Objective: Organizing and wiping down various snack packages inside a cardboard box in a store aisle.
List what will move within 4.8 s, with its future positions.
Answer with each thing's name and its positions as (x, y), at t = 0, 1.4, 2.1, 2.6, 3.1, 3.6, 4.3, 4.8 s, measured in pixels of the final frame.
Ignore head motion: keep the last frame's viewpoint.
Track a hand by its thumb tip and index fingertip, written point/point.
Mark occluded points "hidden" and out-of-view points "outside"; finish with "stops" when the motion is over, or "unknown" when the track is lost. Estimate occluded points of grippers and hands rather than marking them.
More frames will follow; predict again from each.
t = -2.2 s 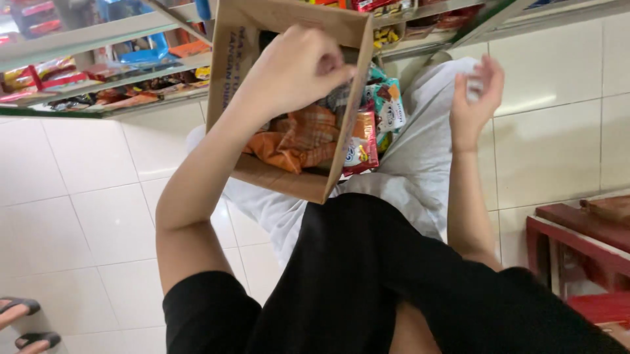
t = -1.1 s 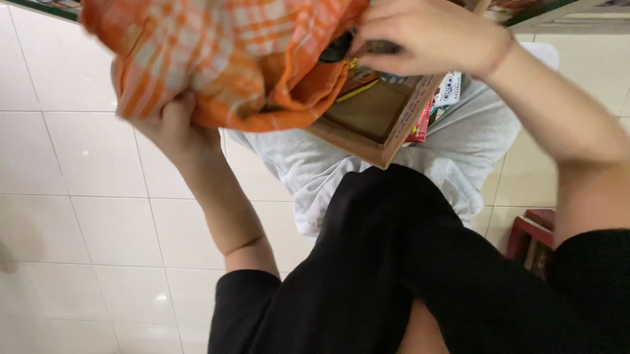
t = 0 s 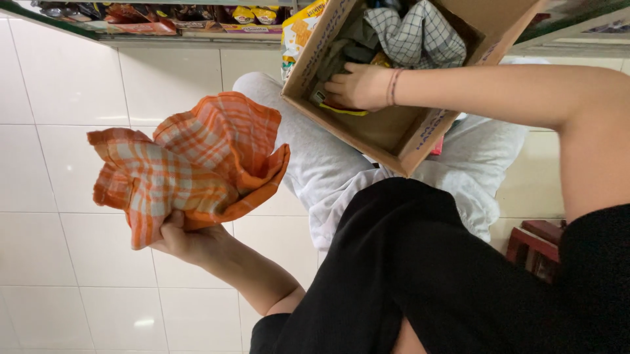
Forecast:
orange plaid cloth: (192, 169) (408, 100) stops
gray-green cloth: (343, 54) (343, 54) (304, 70) (442, 85) (441, 147) (455, 83) (375, 115) (430, 137)
orange snack packet with yellow edges: (349, 96) (418, 124) (449, 126) (445, 110) (440, 88) (471, 111) (461, 77) (449, 78)
left hand: (180, 214)/(139, 185) (423, 77)/(416, 71) (291, 58)/(290, 55) (418, 145)/(463, 113) (416, 150)/(445, 112) (444, 122)/(442, 62) (357, 122)/(369, 104) (416, 145)/(412, 136)
right hand: (357, 106)/(327, 101) (439, 132)/(419, 103) (499, 108)/(460, 89) (462, 101)/(426, 77) (490, 95)/(455, 64) (498, 102)/(459, 61) (543, 71)/(495, 33) (503, 75)/(470, 34)

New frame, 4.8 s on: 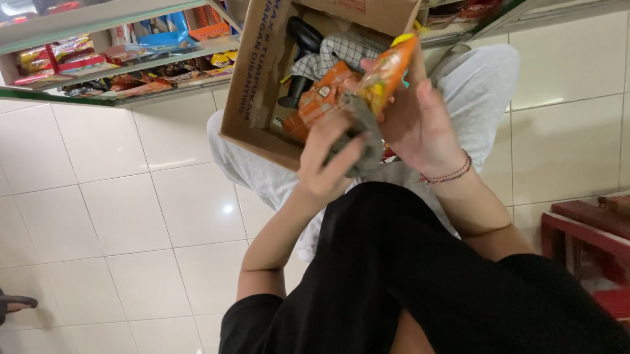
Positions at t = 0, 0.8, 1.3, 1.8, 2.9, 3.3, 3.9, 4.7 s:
orange plaid cloth: (320, 98) (320, 98) (320, 98) (320, 103) (373, 78) (331, 89) (340, 70) (352, 83)
gray-green cloth: (359, 138) (394, 77) (395, 112) (275, 95) stops
orange snack packet with yellow edges: (386, 77) (382, 76) (448, 71) (444, 87) (463, 81) (440, 81) (432, 63) (415, 66)
left hand: (371, 145)/(358, 137) (399, 112)/(411, 88) (376, 144)/(392, 132) (337, 115)/(357, 94) (409, 152)/(412, 126) (411, 155)/(379, 126) (396, 140)/(413, 122) (358, 130)/(357, 100)
right hand: (431, 65)/(400, 32) (439, 85)/(375, 61) (520, 52)/(448, 26) (525, 70)/(448, 41) (469, 94)/(421, 64) (498, 61)/(455, 41) (443, 89)/(406, 75) (451, 82)/(421, 57)

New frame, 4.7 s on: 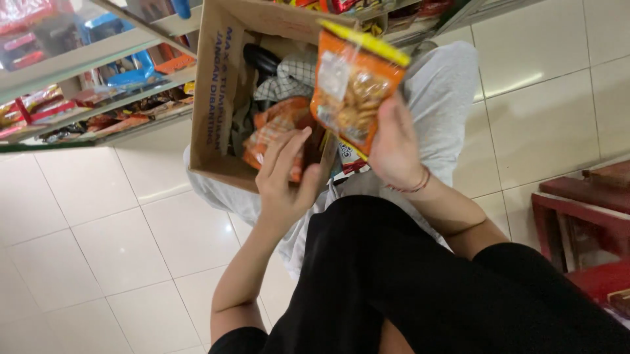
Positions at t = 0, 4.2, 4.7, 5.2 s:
orange plaid cloth: (279, 133) (258, 133) (286, 139) (240, 177)
white and blue checked cloth: (287, 81) (287, 81) (298, 84) (98, 209)
left hand: (315, 157)/(307, 130) (283, 44)/(274, 28) (274, 108)/(285, 94) (153, 214)/(134, 235)
right hand: (389, 98)/(359, 78) (407, 16)/outside (383, 103)/(386, 72) (281, 104)/(282, 93)

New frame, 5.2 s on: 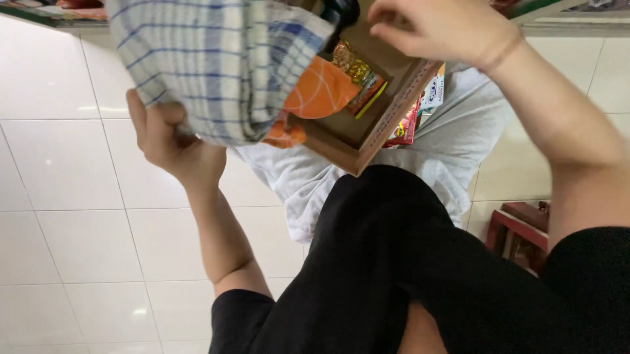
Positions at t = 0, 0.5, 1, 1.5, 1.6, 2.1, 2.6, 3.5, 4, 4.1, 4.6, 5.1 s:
orange plaid cloth: (310, 98) (247, 140) (258, 123) (326, 116) (315, 105) stops
gray-green cloth: (279, 58) (279, 58) (279, 58) (279, 58) (278, 60) (272, 68) (283, 53) (398, 116) (447, 141) (429, 143) (462, 114) (366, 108)
white and blue checked cloth: (217, 64) (118, 142) (102, 113) (357, 29) (366, 37) stops
orange snack packet with yellow edges: (359, 79) (347, 91) (388, 76) (524, 91) (540, 110) (416, 74) (384, 64) (434, 134) (442, 33) (462, 45) (390, 69) (479, 85)
orange snack packet with yellow edges: hidden hidden (341, 54) (456, 51) (487, 70) (365, 2) hidden hidden (331, 58) stops
left hand: (220, 105)/(195, 121) (166, 171)/(105, 172) (169, 148)/(112, 152) (325, 74)/(332, 38) (303, 44)/(315, 17) (267, 73)/(265, 62) (288, 86)/(261, 24) (399, 118)/(411, 103) (430, 138)/(465, 115) (406, 155)/(426, 143) (442, 153)/(472, 119) (379, 143)/(378, 96)
right hand: (381, 35)/(380, 23) (326, 83)/(348, 50) (354, 69)/(367, 43) (526, 57)/(492, 15) (541, 74)/(504, 43) (413, 44)/outside (405, 3)/outside (504, 108)/(453, 50) (461, 3)/(433, 11) outside (511, 100)/(464, 16) (588, 78)/(552, 3)

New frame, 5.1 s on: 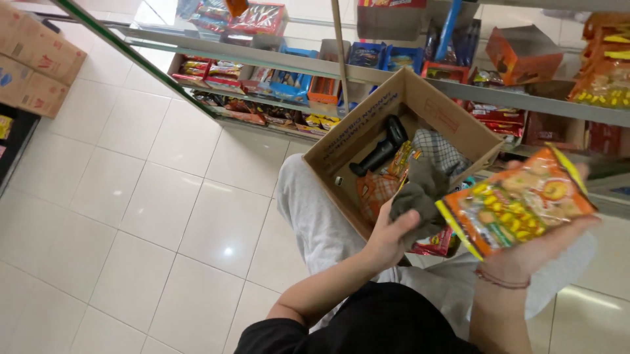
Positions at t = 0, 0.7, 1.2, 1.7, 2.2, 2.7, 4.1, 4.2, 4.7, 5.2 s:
orange plaid cloth: (376, 194) (376, 194) (376, 194) (376, 194) (376, 194) (382, 202) (439, 228) (414, 203) (414, 201) (460, 174)
gray-green cloth: (421, 197) (453, 200) (499, 199) (485, 233) (375, 125) (382, 151) stops
orange snack packet with yellow edges: (517, 204) (487, 199) (492, 191) (486, 205) (533, 233) (482, 235) (505, 204) (514, 209) (479, 175) (464, 230)
orange snack packet with yellow edges: (401, 160) (401, 160) (401, 160) (401, 160) (401, 160) (370, 177) (405, 178) hidden hidden hidden
left hand: (426, 223)/(433, 189) (448, 234)/(461, 188) (467, 222)/(490, 192) (456, 260)/(487, 246) (370, 164)/(383, 139) (375, 209)/(394, 187) (437, 277)/(460, 250) (416, 240)/(425, 212) (418, 214)/(413, 192) (468, 243)/(473, 185)
right hand: (611, 217)/(577, 160) (548, 199)/(504, 156) (532, 217)/(484, 163) (560, 212)/(501, 166) (605, 248)/(548, 206) (528, 227)/(497, 197) (584, 237)/(511, 180) (603, 248)/(538, 187) (512, 219)/(483, 166) (482, 219)/(443, 194)

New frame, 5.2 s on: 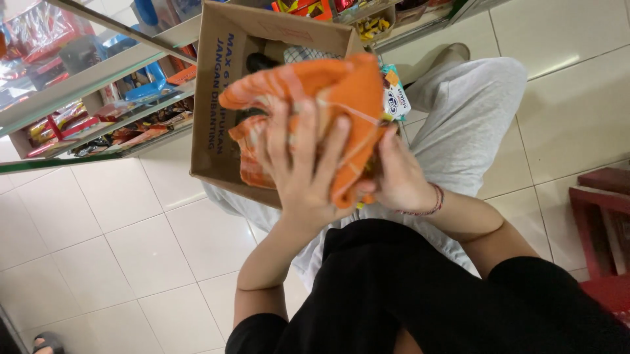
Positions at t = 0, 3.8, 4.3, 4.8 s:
orange plaid cloth: (315, 118) (269, 184) stops
orange snack packet with yellow edges: (287, 140) (287, 140) (287, 140) (317, 191)
left hand: (371, 183)/(341, 114) outside (316, 149)/(329, 111) (329, 160)/(331, 158)
right hand: (386, 126)/(340, 121) (458, 134)/(472, 112) (434, 140)/(440, 122) (442, 150)/(445, 129)

